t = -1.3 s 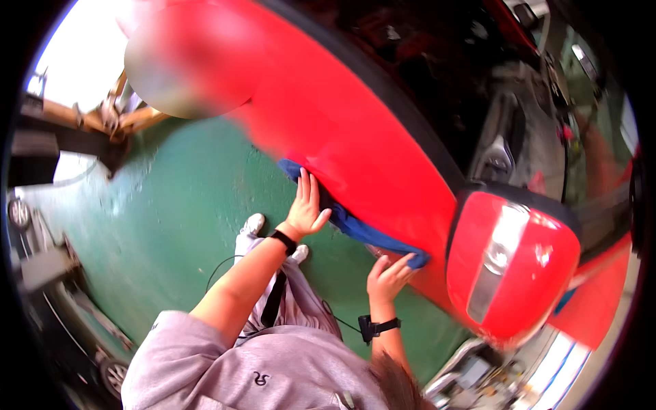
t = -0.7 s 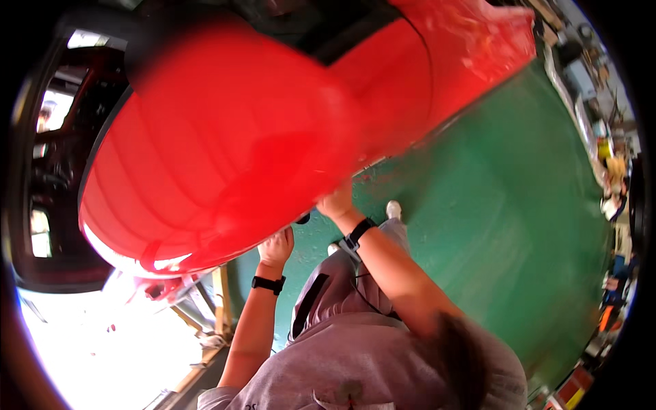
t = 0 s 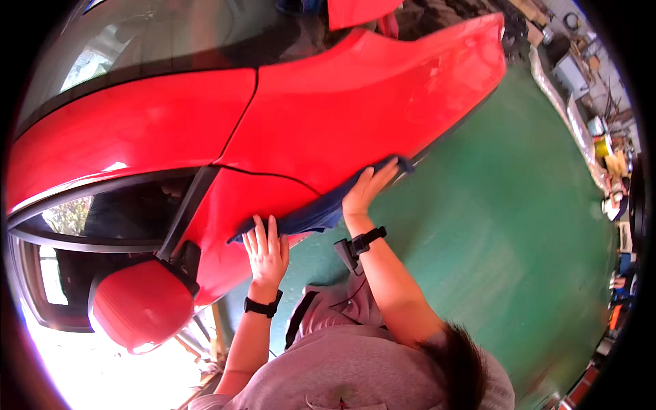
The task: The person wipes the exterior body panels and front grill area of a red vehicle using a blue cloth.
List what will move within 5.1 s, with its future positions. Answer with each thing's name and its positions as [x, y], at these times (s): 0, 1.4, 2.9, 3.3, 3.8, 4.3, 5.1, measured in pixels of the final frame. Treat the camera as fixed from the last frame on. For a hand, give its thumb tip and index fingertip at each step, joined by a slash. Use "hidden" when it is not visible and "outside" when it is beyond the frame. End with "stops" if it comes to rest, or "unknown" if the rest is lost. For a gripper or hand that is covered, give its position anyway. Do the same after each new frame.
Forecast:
dark blue cloth: [320, 211] [469, 89] [492, 73] [493, 69] [496, 79] [501, 70] [500, 55]
left hand: [281, 239]/[269, 218] [450, 107]/[444, 79] [479, 80]/[467, 56] [467, 66]/[456, 42] [480, 79]/[471, 55] [491, 76]/[483, 54] [492, 53]/[485, 36]
right hand: [370, 168]/[393, 159] [469, 65]/[470, 47] [485, 46]/[487, 36] [485, 49]/[482, 32] [491, 58]/[490, 49] [489, 48]/[486, 32] [496, 38]/[491, 35]

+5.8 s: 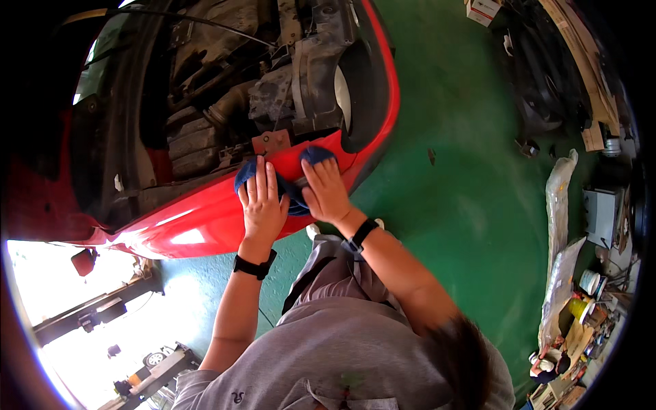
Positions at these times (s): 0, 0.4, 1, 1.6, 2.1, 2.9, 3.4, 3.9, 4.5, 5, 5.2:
dark blue cloth: [293, 193] [285, 198] [229, 215] [194, 229] [190, 222] [211, 210] [280, 223] [293, 194] [345, 199] [401, 187] [413, 142]
left hand: [284, 196]/[265, 164] [273, 203]/[250, 178] [209, 209]/[180, 203] [158, 212]/[137, 210] [167, 209]/[142, 204] [217, 214]/[191, 199] [266, 223]/[250, 196] [275, 223]/[255, 199] [304, 216]/[301, 209] [357, 198]/[351, 194] [369, 188]/[365, 179]
right hand: [307, 183]/[311, 153] [303, 189]/[318, 159] [250, 215]/[236, 193] [232, 235]/[217, 211] [221, 207]/[209, 200] [218, 213]/[196, 197] [312, 208]/[303, 200] [307, 188]/[342, 168] [386, 175]/[386, 174] [428, 166]/[432, 155] [436, 133]/[440, 123]

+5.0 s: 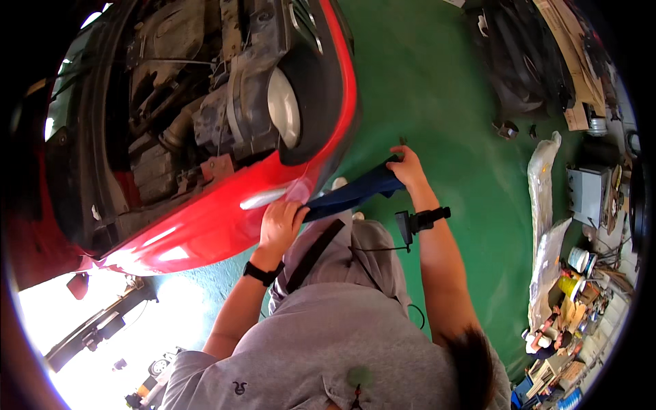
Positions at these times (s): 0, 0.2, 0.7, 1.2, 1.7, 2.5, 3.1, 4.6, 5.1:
dark blue cloth: [355, 192] [364, 143] [324, 132] [325, 136] [307, 139] [242, 156] [293, 159] [325, 131] [337, 138]
left hand: [306, 210]/[299, 207] [319, 198]/[314, 189] [313, 190]/[309, 184] [331, 194]/[323, 186] [317, 199]/[316, 207] [175, 177]/[148, 164] [273, 215]/[268, 212] [320, 180]/[314, 177] [336, 188]/[332, 184]
right hand: [387, 164]/[391, 151] [393, 129]/[398, 117] [327, 109]/[326, 94] [317, 121]/[303, 105] [315, 115]/[298, 103] [272, 180]/[268, 150] [288, 152]/[281, 123] [327, 113]/[312, 107] [341, 129]/[325, 114]

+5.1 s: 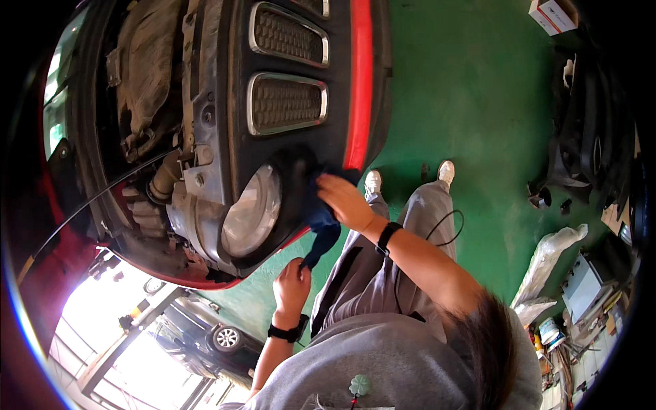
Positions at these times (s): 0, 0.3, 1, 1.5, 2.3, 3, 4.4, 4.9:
dark blue cloth: [323, 215] [312, 169] [324, 199] [354, 191] [273, 276] [291, 259] [371, 111] [359, 120]
left hand: [306, 269]/[304, 264] [294, 247]/[290, 243] [319, 229]/[301, 205] [322, 241]/[320, 232] [266, 292]/[256, 289] [287, 278]/[275, 276] [389, 148]/[360, 133] [387, 142]/[354, 135]
right hand: [332, 203]/[315, 187] [322, 155]/[326, 124] [336, 212]/[334, 190] [384, 172]/[384, 161] [301, 261]/[298, 254] [310, 236]/[311, 232] [397, 126]/[378, 126] [386, 102]/[370, 107]

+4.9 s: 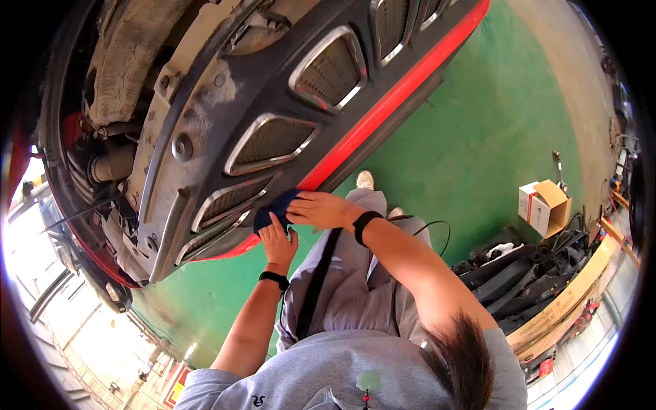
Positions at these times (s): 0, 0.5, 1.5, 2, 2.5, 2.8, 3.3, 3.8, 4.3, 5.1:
dark blue cloth: [278, 208] [335, 159] [473, 20] [458, 34] [452, 37] [456, 36] outside [446, 9] outside outside
left hand: [290, 228]/[267, 212] [344, 188]/[332, 157] [469, 44]/[470, 17] [448, 72]/[448, 47] [443, 86]/[444, 62] [431, 90]/[433, 68] [468, 26]/[464, 7] [453, 74]/[445, 52] [485, 24]/[478, 13] [492, 20]/outside
right hand: [303, 218]/[289, 215] [372, 161]/[356, 156] [493, 27]/[486, 5] [461, 29]/outside [462, 26]/outside [481, 32]/[474, 20] outside [459, 4]/outside outside outside

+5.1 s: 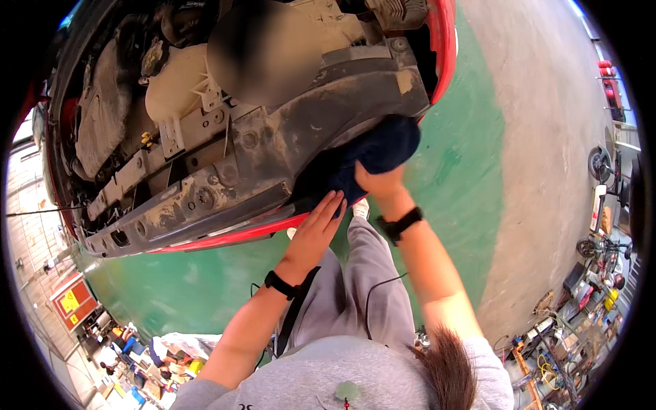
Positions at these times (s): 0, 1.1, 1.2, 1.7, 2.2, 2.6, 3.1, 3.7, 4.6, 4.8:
dark blue cloth: [364, 156] [292, 221] [270, 230] [185, 250] [188, 239] [155, 245] [133, 251] [106, 238] stops
left hand: [326, 228]/[345, 205] [259, 257]/[261, 239] [240, 263]/[240, 246] [177, 284]/[164, 272] [180, 257]/[160, 249] [173, 261]/[152, 253] [140, 273]/[129, 269] [101, 249]/[88, 242] [109, 240]/[100, 228] [110, 246]/[103, 234]
right hand: [354, 154]/[360, 132] [300, 227]/[317, 213] [278, 236]/[292, 223] [200, 248]/[192, 231] [201, 235]/[183, 226] [153, 246]/[127, 233] [134, 249]/[114, 231] [138, 244]/[114, 223] [133, 247]/[111, 226] [128, 251]/[110, 231]

